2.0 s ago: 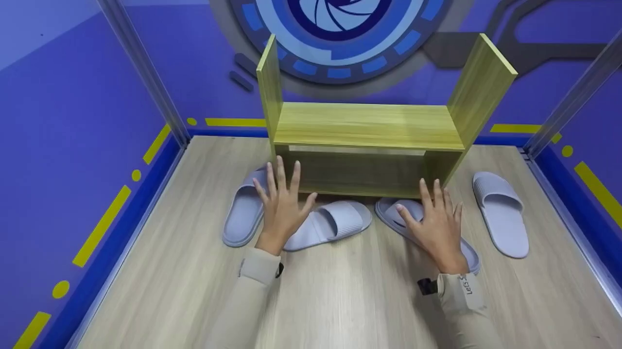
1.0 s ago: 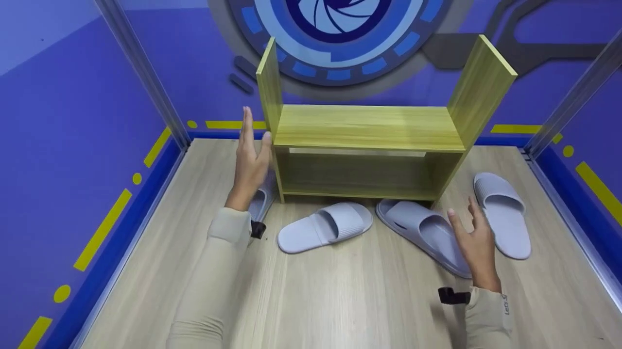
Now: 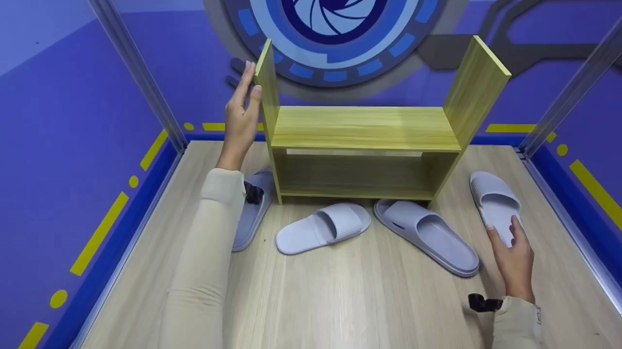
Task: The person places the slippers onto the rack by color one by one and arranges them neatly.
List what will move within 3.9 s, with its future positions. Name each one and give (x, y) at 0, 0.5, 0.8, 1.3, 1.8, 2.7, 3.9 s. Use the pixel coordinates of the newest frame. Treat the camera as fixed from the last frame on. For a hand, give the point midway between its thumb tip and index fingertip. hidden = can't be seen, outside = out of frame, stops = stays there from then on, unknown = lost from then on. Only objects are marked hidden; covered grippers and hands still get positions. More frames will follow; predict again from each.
pale lavender ribbed slipper: (499, 212) (499, 212) (499, 212) (499, 212) (497, 210) (503, 222) (495, 226)
right hand: (506, 224) (515, 228) (511, 220) (506, 212) (503, 218) (508, 228) (502, 236)

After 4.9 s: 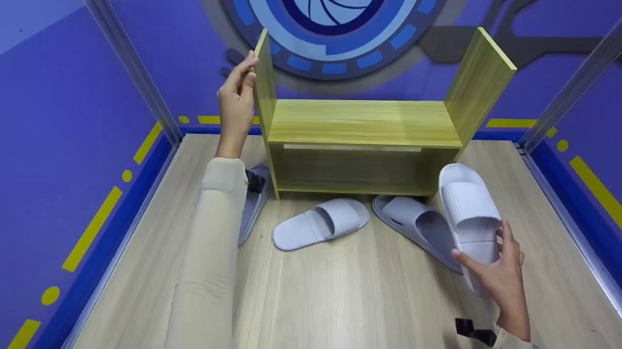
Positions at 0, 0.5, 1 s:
pale lavender ribbed slipper: (473, 226) (461, 213) (453, 186)
right hand: (483, 240) (473, 227) (463, 201)

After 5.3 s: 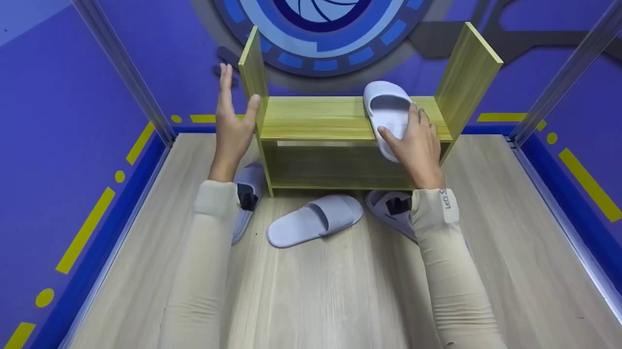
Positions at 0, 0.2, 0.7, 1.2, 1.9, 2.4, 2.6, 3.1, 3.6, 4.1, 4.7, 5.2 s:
pale lavender ribbed slipper: (315, 221) (315, 221) (315, 221) (315, 221) (315, 221) (315, 221) (316, 220) (316, 219) (311, 221) (310, 209) (309, 194) (308, 184)
left hand: (249, 85) (259, 107) (284, 160) (296, 195) (303, 222) (303, 230) (301, 230) (302, 230) (297, 231) (293, 220) (289, 207) (287, 198)
right hand: (400, 120) (408, 117) (447, 98) (494, 75) (497, 70) (492, 71) stops

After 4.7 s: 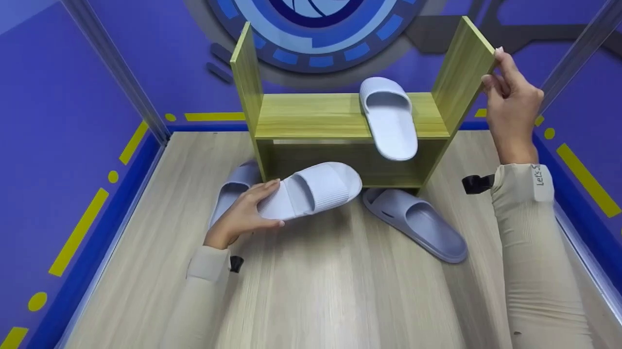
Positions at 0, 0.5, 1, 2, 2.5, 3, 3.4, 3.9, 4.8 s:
pale lavender ribbed slipper: (304, 194) (303, 183) (308, 166) (314, 138) (314, 132) (316, 128) (319, 129) (324, 129) (330, 121)
left hand: (285, 206) (283, 198) (285, 181) (295, 160) (298, 152) (304, 147) (308, 149) (313, 155) (330, 146)

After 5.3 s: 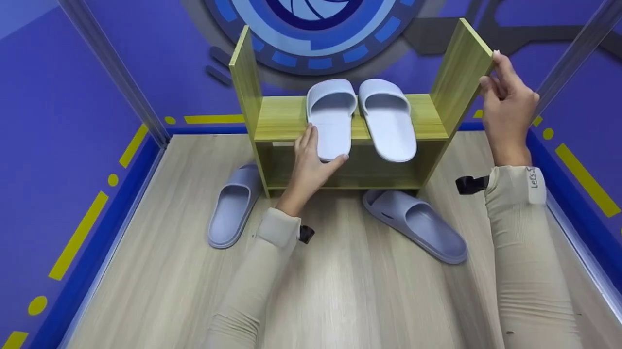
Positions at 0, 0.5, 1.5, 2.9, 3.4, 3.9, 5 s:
left hand: (333, 145) (336, 143) (314, 149) (241, 65) stops
right hand: (487, 70) (487, 69) (487, 69) (443, 197) (436, 222) (434, 228) (428, 231)

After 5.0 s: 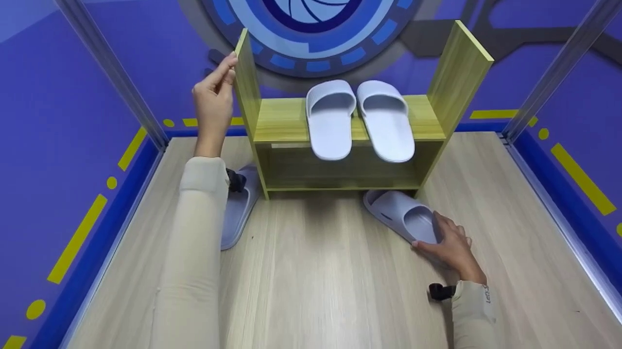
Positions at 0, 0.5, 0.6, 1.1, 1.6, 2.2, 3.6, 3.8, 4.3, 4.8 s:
darker gray-purple slipper: (413, 225) (409, 226) (409, 226) (405, 228) (401, 225) (394, 212) (380, 200) (377, 200) (373, 190) (372, 188)
right hand: (427, 231) (425, 232) (424, 233) (422, 237) (418, 234) (409, 223) (395, 213) (393, 214) (388, 208) (383, 211)

